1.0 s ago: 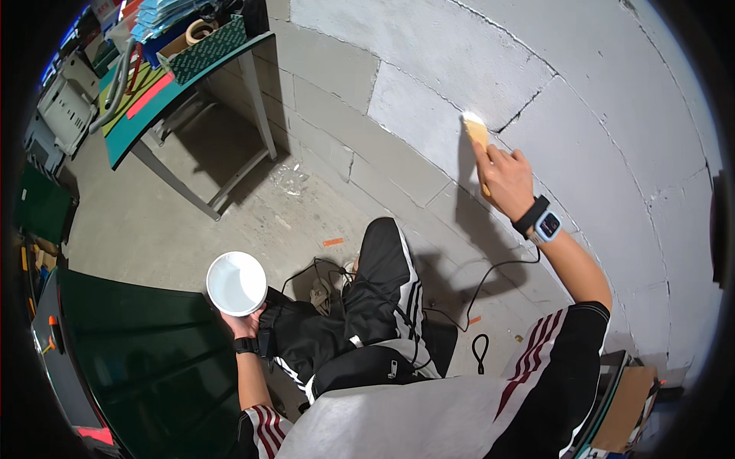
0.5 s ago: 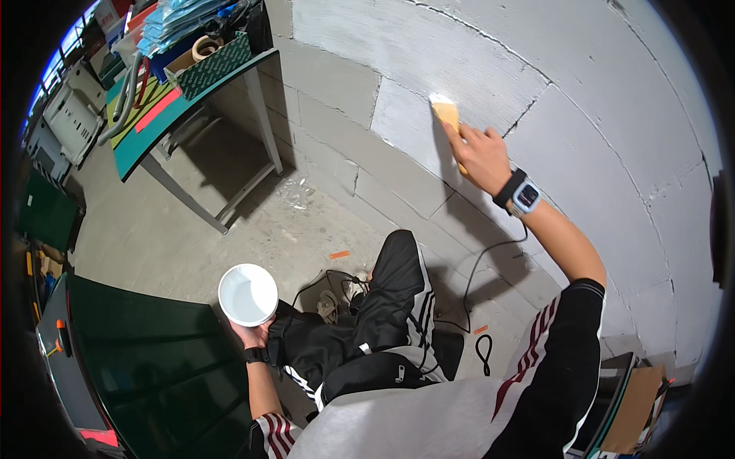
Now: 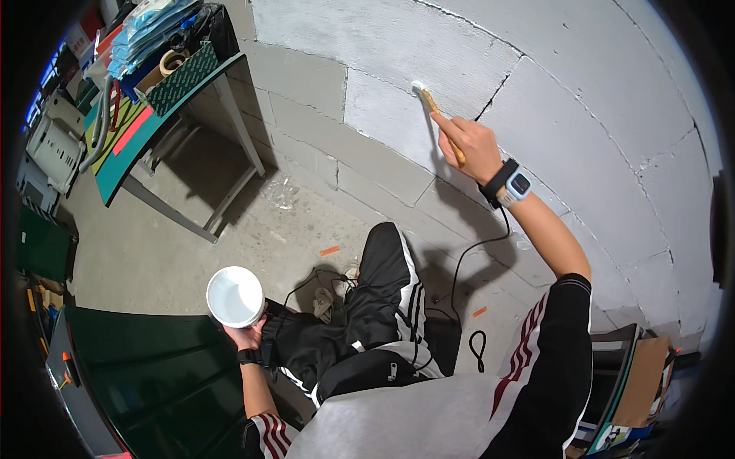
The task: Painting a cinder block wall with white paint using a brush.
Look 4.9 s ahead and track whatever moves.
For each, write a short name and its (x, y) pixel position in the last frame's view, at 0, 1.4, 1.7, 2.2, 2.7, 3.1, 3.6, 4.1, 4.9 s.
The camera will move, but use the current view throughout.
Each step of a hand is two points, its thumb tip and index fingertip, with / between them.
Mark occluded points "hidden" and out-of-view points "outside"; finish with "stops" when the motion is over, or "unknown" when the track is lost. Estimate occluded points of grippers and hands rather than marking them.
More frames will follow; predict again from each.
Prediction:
wooden-handled paintbrush: (436, 115) (448, 112) (487, 141) (450, 115) (533, 200) (533, 195) (491, 180) (460, 177) (470, 153)
white paint tub: (235, 297) (234, 302) (235, 295) (260, 281) (274, 250) (302, 208) (286, 215) (256, 257) (253, 283)
left hand: (221, 310)/(242, 295) (220, 313)/(239, 298) (223, 306)/(242, 291) (237, 293)/(254, 280) (265, 257)/(286, 251) (301, 216)/(316, 212) (283, 223)/(297, 219) (244, 266)/(261, 259) (237, 293)/(258, 280)
right hand: (444, 137)/(435, 119) (456, 127)/(449, 114) (494, 160)/(488, 145) (461, 134)/(453, 120) (535, 228)/(538, 205) (526, 223)/(533, 202) (474, 203)/(490, 185) (459, 202)/(460, 188) (476, 178)/(471, 164)

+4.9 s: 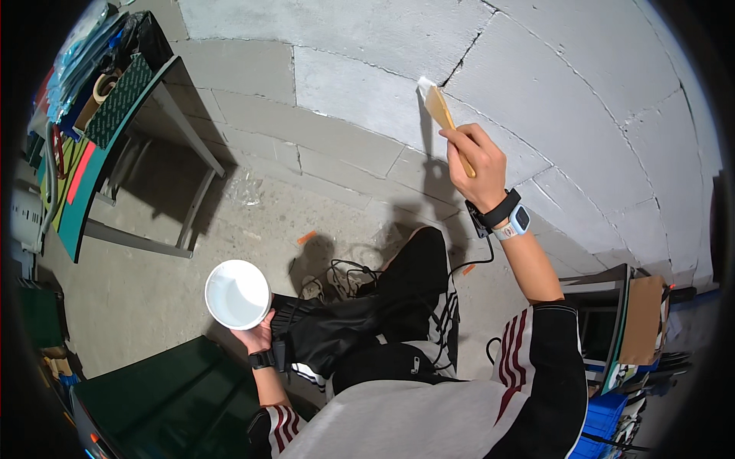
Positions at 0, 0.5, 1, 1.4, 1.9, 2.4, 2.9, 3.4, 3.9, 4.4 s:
wooden-handled paintbrush: (444, 120) (460, 115) (452, 114) (448, 109) (441, 101) (356, 75) (398, 78) (489, 164) (482, 210) (404, 222)
white paint tub: (238, 295) (237, 294) (237, 293) (238, 293) (239, 293) (241, 288) (239, 285) (237, 282) (241, 279) (247, 279)
right hand: (455, 146)/(447, 132) (464, 144)/(458, 133) (462, 139)/(456, 127) (458, 132)/(451, 122) (454, 128)/(446, 117) (370, 99)/(361, 89) (413, 107)/(406, 98) (496, 190)/(493, 178) (489, 230)/(487, 219) (429, 237)/(424, 223)

